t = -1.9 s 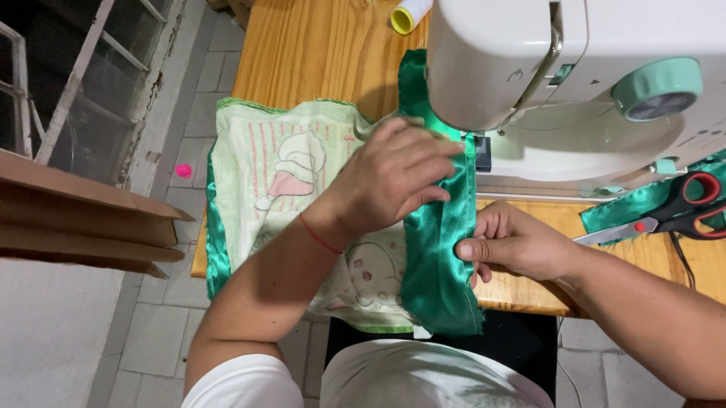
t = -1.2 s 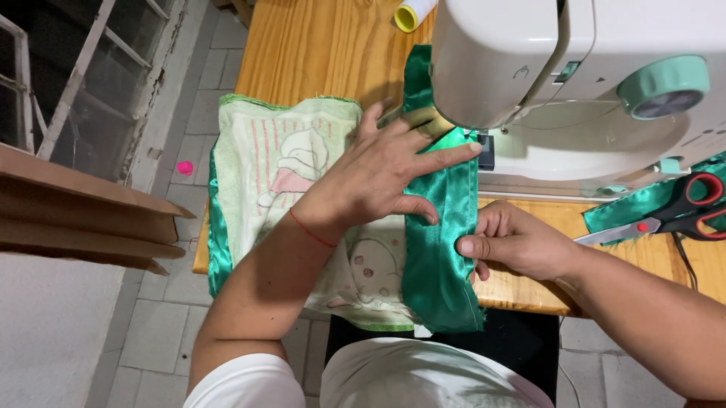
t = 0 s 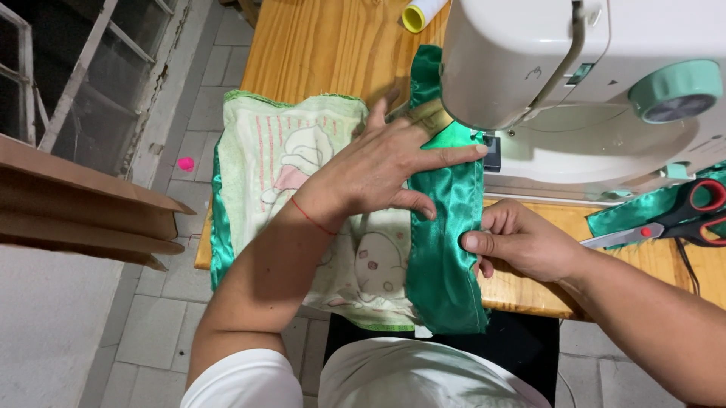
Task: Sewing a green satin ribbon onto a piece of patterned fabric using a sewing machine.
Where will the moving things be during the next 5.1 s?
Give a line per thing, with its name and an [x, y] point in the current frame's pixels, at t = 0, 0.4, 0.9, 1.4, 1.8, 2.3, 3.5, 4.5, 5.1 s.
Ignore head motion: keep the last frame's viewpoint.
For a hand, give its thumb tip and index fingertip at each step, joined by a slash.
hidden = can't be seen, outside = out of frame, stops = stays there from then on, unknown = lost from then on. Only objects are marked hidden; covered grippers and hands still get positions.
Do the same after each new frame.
pale green patterned fabric: [313, 186] [315, 186] [318, 187] [316, 187] [315, 187] [315, 186] [315, 189] [323, 207] [329, 209]
left hand: [435, 219]/[480, 150] [437, 218]/[479, 152] [449, 234]/[481, 159] [443, 231]/[478, 161] [443, 224]/[476, 156] [442, 219]/[477, 153] [451, 223]/[476, 182] [400, 213]/[399, 222] [442, 256]/[425, 254]
right hand: [463, 242]/[474, 263] [459, 243]/[473, 261] [457, 252]/[473, 262] [458, 252]/[472, 261] [461, 250]/[474, 260] [461, 249]/[473, 260] [453, 260]/[463, 256] [454, 261]/[462, 251] [466, 251]/[458, 249]

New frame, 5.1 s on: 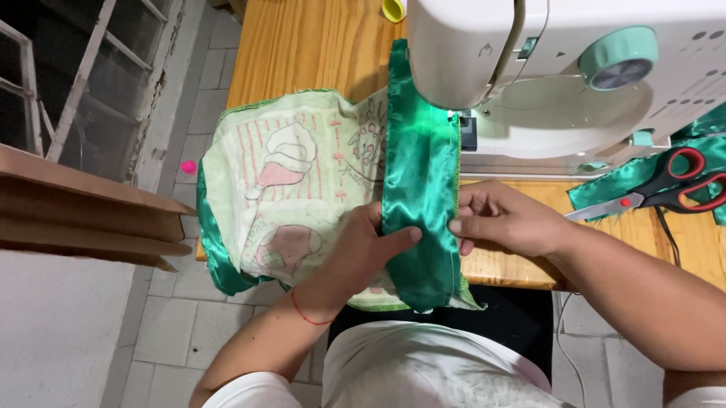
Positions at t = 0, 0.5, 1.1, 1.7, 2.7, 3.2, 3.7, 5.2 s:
pale green patterned fabric: [318, 195] [321, 198] [320, 197] [327, 198] [346, 195] [310, 180] [307, 181] [320, 194]
left hand: [426, 233]/[411, 233] [455, 244]/[445, 230] [452, 245]/[423, 247] [379, 68]/[391, 74] [420, 73]/[422, 73] [453, 162]/[444, 119] [438, 182]/[451, 118] [420, 74]/[446, 56]
right hand: [452, 229]/[444, 228] [451, 239]/[449, 235] [452, 235]/[448, 238] [441, 235]/[465, 236] [438, 236]/[451, 243] [437, 234]/[454, 244] [438, 236]/[452, 246] [440, 234]/[459, 239]

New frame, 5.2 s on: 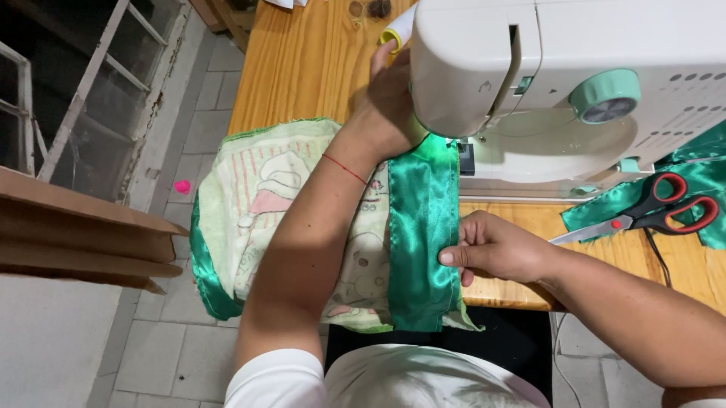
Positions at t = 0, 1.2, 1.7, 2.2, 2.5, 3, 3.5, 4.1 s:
left hand: [419, 107]/[443, 91] [402, 96]/[412, 88] [423, 71]/[413, 71] [435, 75]/[440, 78] [434, 65]/[447, 71] [434, 70]/[440, 77] [434, 69]/[434, 76] [432, 68]/[425, 75]

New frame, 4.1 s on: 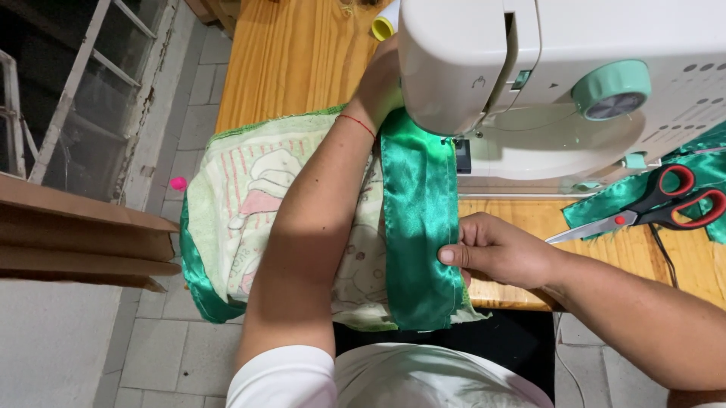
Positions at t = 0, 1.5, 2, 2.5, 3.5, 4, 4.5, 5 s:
green satin ribbon: [421, 199] [419, 213] [416, 214] [418, 212] [417, 213] [418, 212] [424, 211] [415, 209]
pale green patterned fabric: [318, 215] [303, 208] [296, 207] [295, 208] [294, 209] [297, 213] [307, 220] [307, 212]
left hand: [425, 56]/[418, 64] [441, 198]/[452, 144] [435, 212]/[458, 141] [425, 199]/[448, 140] [417, 203]/[451, 146] [413, 198]/[448, 144] [413, 199]/[449, 148] [404, 200]/[436, 148]
right hand: [441, 255]/[453, 272] [426, 256]/[431, 270] [423, 253]/[433, 271] [435, 253]/[444, 270] [435, 251]/[458, 261] [434, 250]/[457, 262] [498, 197]/[489, 177] [438, 197]/[427, 188]

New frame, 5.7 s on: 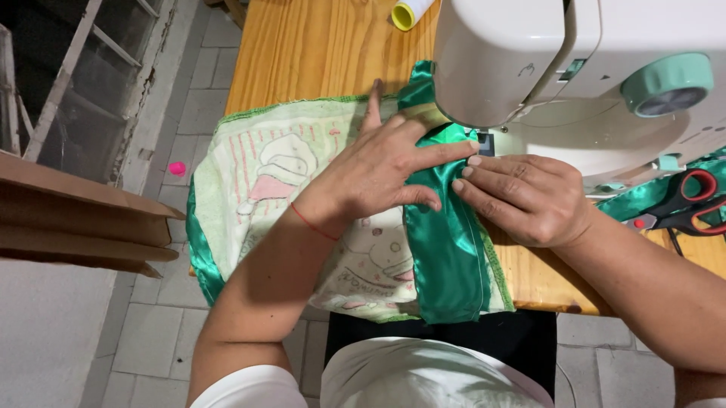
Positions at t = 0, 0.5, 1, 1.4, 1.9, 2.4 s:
green satin ribbon: [447, 202] [441, 205] [441, 199] [425, 193] [434, 211] [444, 224]
pale green patterned fabric: [329, 204] [340, 211] [342, 203] [330, 186] [321, 172] [325, 173]
left hand: [441, 205]/[473, 148] [435, 199]/[470, 143] [284, 159]/[280, 148] [286, 45]/outside [428, 171]/[481, 171] [476, 183]/[484, 170]
right hand: [463, 193]/[459, 188] [464, 195]/[457, 185] [471, 207]/[458, 193] [461, 198]/[462, 194] [468, 197]/[469, 194] [480, 206]/[476, 198]

